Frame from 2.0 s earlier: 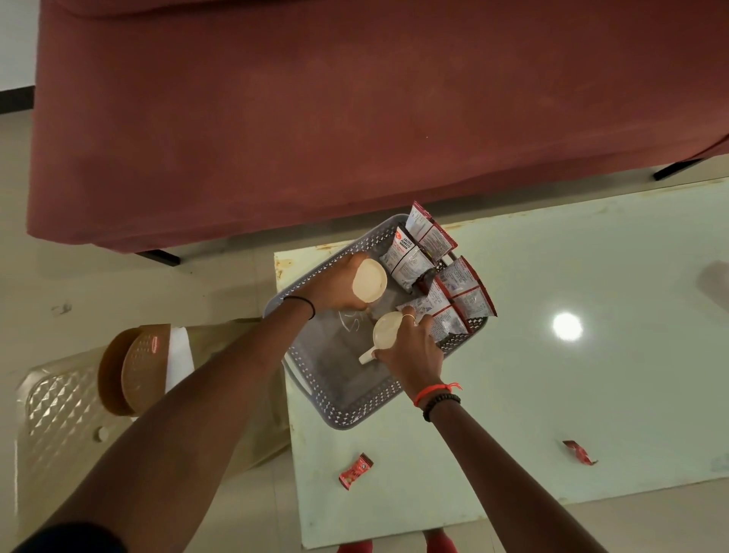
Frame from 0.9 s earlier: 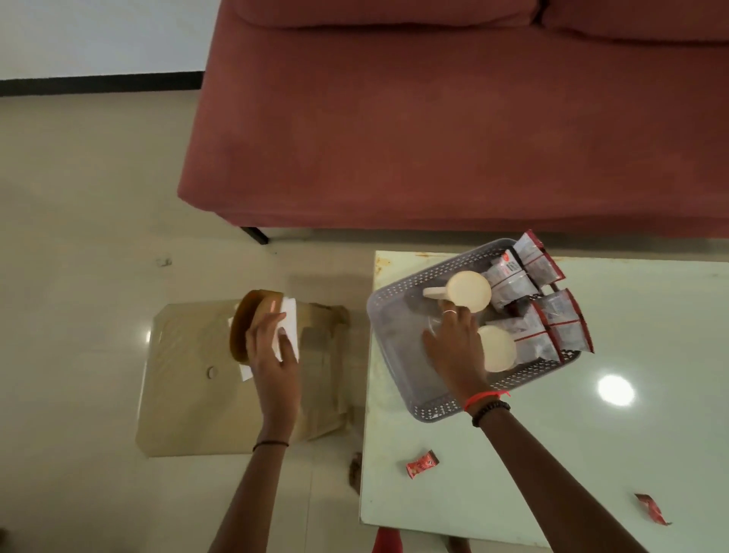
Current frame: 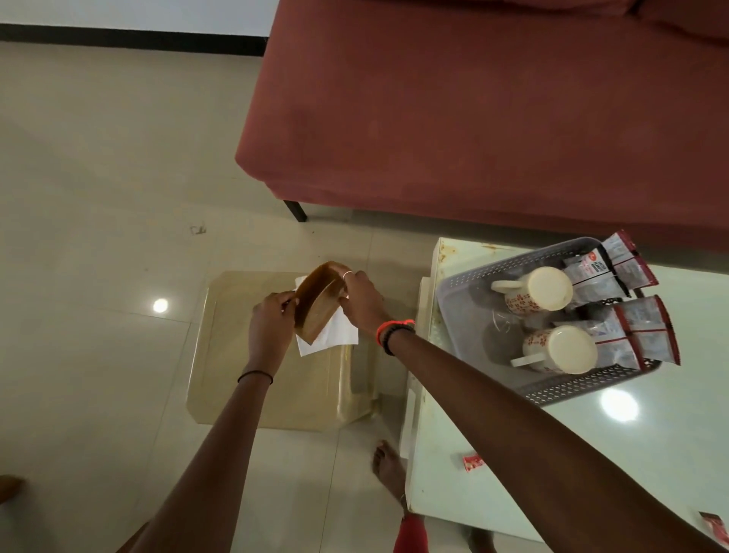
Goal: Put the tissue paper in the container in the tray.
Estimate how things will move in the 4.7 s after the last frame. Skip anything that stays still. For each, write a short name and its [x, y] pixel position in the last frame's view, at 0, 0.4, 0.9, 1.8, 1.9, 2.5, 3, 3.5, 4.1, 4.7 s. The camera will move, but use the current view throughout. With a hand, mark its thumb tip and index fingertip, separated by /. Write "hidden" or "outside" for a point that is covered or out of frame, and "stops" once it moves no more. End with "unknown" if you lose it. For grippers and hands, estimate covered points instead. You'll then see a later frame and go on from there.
brown napkin holder: [319, 300] [384, 301] [489, 333] [479, 346] [479, 346] [486, 326] [490, 336] stops
stack of white tissues: [330, 328] [330, 328] [330, 328] [330, 328] [330, 328] [330, 328] [330, 328] [326, 310] [360, 307] [474, 345]
left hand: [289, 299]/[297, 295] [360, 287]/[370, 283] [495, 345]/[506, 306] [483, 326]/[506, 320] [484, 325]/[506, 320] [388, 303]/[382, 285] [299, 329]/[284, 325] [309, 321]/[288, 309] [326, 296]/[331, 306] [463, 346]/[463, 307]
right hand: [347, 295]/[341, 266] [417, 311]/[414, 278] [515, 361]/[528, 353] [492, 370]/[514, 365] [492, 370]/[513, 365] [478, 339]/[482, 342] [360, 319]/[367, 326] [335, 315]/[347, 317] [368, 306]/[377, 295] [484, 361]/[491, 323]

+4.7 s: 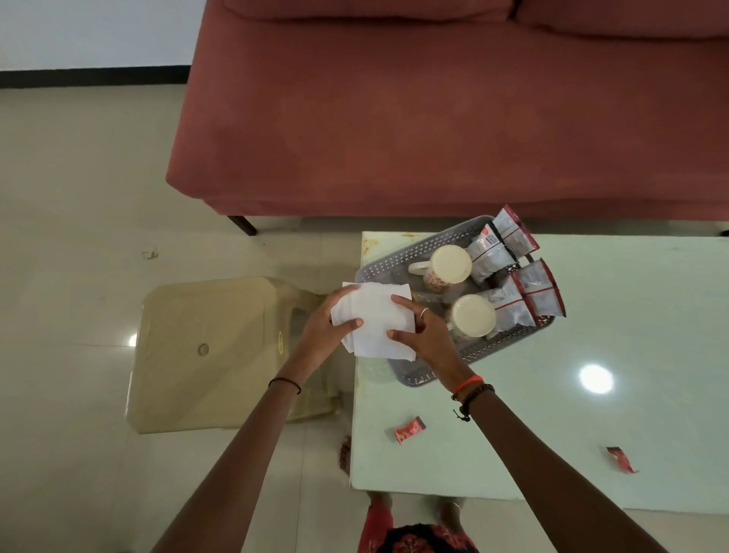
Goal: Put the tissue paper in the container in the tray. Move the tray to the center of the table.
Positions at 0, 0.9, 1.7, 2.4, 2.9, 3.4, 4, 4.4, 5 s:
cream floral mug: [448, 267] [448, 267] [448, 267] [448, 267] [448, 267] [448, 267] [493, 302] [549, 346] [688, 440]
cream floral mug: [470, 316] [470, 316] [470, 316] [470, 316] [470, 316] [468, 318] [500, 364] [550, 427] [681, 543]
brown napkin holder: [412, 315] [412, 315] [412, 315] [412, 315] [412, 315] [416, 316] [438, 345] [470, 393] [578, 489]
stack of white tissues: [377, 320] [411, 338] [410, 321] [414, 317] [414, 317] [413, 318] [438, 351] [475, 409] [602, 532]
gray perforated tray: [449, 300] [449, 300] [449, 300] [449, 300] [449, 300] [452, 299] [489, 339] [539, 395] [671, 506]
left hand: [365, 322]/[361, 287] [402, 324]/[390, 319] [405, 294]/[399, 299] [387, 270]/[388, 270] [381, 319]/[386, 314] [384, 328]/[381, 319] [403, 351]/[401, 340] [426, 402]/[431, 389] [526, 502]/[524, 482]
right hand: [387, 333]/[393, 299] [434, 351]/[431, 349] [424, 349]/[425, 347] [474, 337]/[472, 342] [562, 255]/[554, 255] [533, 258]/[530, 260] [594, 319]/[587, 316] [672, 381]/[668, 373] outside

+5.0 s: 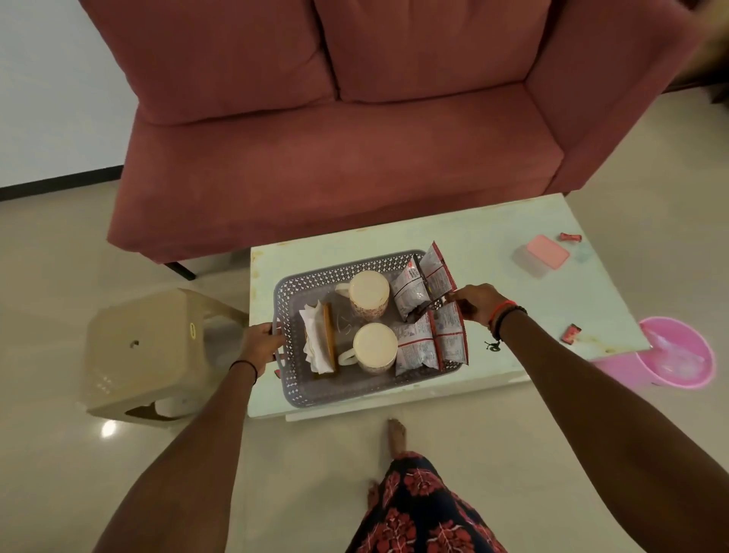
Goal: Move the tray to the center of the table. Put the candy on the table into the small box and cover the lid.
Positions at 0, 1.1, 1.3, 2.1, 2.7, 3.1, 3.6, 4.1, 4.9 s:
cream floral mug: [369, 293] [458, 258] [449, 252] [439, 255] stops
cream floral mug: [375, 347] [463, 300] [455, 292] [441, 295] [445, 289] stops
brown napkin holder: [328, 336] [425, 290] [419, 283] [409, 283] stops
stack of white tissues: [316, 339] [420, 288] [413, 282] [402, 283] stops
gray perforated tray: [364, 327] [453, 284] [444, 276] [433, 277] [438, 273] stops
left hand: [289, 341]/[289, 333] [397, 291]/[391, 285] [393, 284]/[387, 278] [384, 280]/[380, 275] [389, 277]/[386, 273] [493, 270]/[494, 265] [536, 249]/[529, 264] [538, 244]/[541, 261] [535, 248]/[549, 259]
right hand: [451, 300]/[451, 296] [524, 267]/[525, 261] [511, 259]/[509, 255] [499, 265]/[494, 267] [528, 266]/[524, 264] [555, 266]/[557, 265] [559, 237]/[547, 222] [549, 247]/[534, 233] [539, 241]/[524, 236]

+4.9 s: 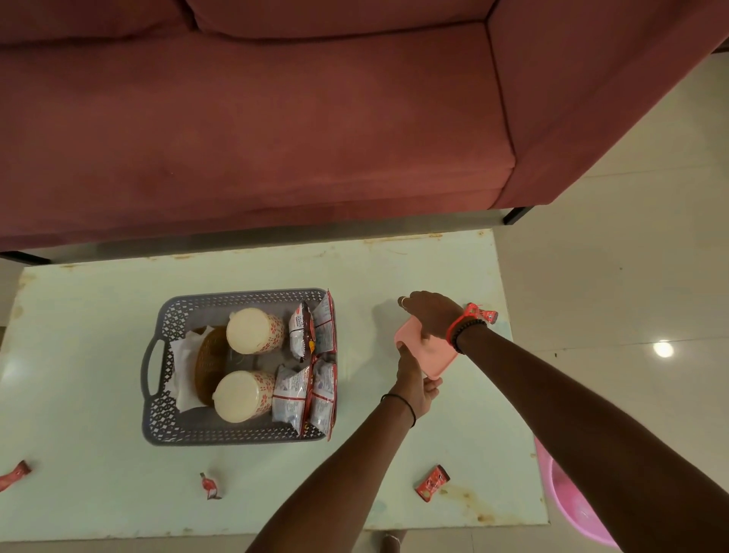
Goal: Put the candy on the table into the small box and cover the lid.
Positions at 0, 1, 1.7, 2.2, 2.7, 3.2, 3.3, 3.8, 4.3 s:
pink box lid: [427, 347] [389, 418] [382, 409] stops
red wrapped candy: [210, 486] [210, 486] [210, 486] [211, 474] [324, 489] [410, 343] [427, 329] [416, 329] [416, 329]
red wrapped candy: [432, 482] [432, 482] [429, 483] [431, 460] [432, 346] [423, 360] stops
red wrapped candy: [482, 314] [482, 314] [482, 314] [482, 314] [482, 314] [484, 313] [473, 310] [477, 325] [433, 350]
left hand: [402, 339]/[427, 355] [357, 428]/[376, 440] [242, 473]/[243, 471] [224, 478]/[209, 484] [328, 500]/[326, 486] [412, 350]/[411, 342] [425, 334]/[426, 327] [396, 339]/[411, 327] [375, 352]/[383, 335]
right hand: [422, 319]/[407, 302] [405, 428]/[405, 423] [412, 485]/[440, 447] [434, 461]/[438, 438] [432, 352]/[432, 362] [477, 343]/[461, 325] [489, 340]/[473, 317] [491, 342]/[484, 326] [435, 349]/[438, 328]

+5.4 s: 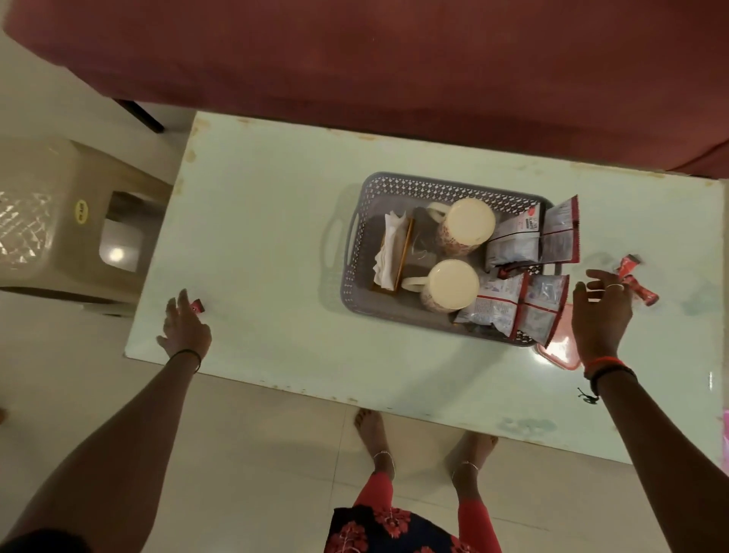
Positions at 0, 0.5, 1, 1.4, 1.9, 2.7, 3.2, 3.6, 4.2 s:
pink box lid: [562, 340] [562, 340] [562, 340] [562, 340] [570, 330] [614, 330] [650, 302] [634, 287] [620, 281]
red wrapped candy: [196, 308] [203, 299] [484, 253] [678, 277] [663, 291] [663, 291] hidden hidden hidden
left hand: [195, 330]/[187, 300] [213, 297]/[202, 293] [502, 257]/[491, 253] [689, 276]/[678, 268] [623, 339]/[564, 304] [682, 348]/[606, 297] [676, 302]/[655, 271] [630, 262]/[605, 268] [608, 275]/[617, 276]
right hand: [587, 286]/[588, 277] [619, 299]/[618, 288] [700, 306]/[688, 297] [718, 305]/[702, 299] [713, 326]/[696, 318] [682, 343]/[671, 348] [705, 329]/[702, 317] [687, 308]/[685, 298] [667, 294]/[665, 287]

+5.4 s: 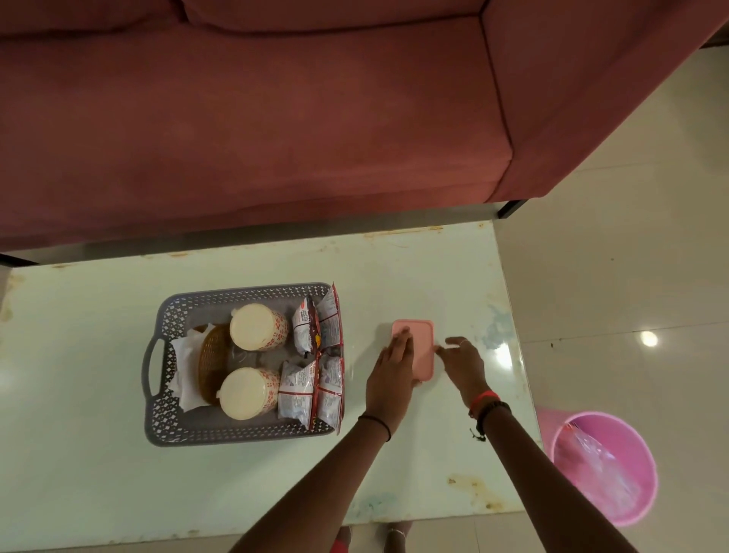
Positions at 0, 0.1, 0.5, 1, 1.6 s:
left hand: [416, 373]/[409, 331] [410, 368]/[408, 328] [409, 358]/[407, 325] [410, 358]/[408, 324] [415, 380]/[417, 395]
right hand: [436, 345]/[444, 340] [439, 332]/[437, 325] [427, 326]/[427, 327] [433, 324]/[428, 327] [434, 356]/[434, 344]

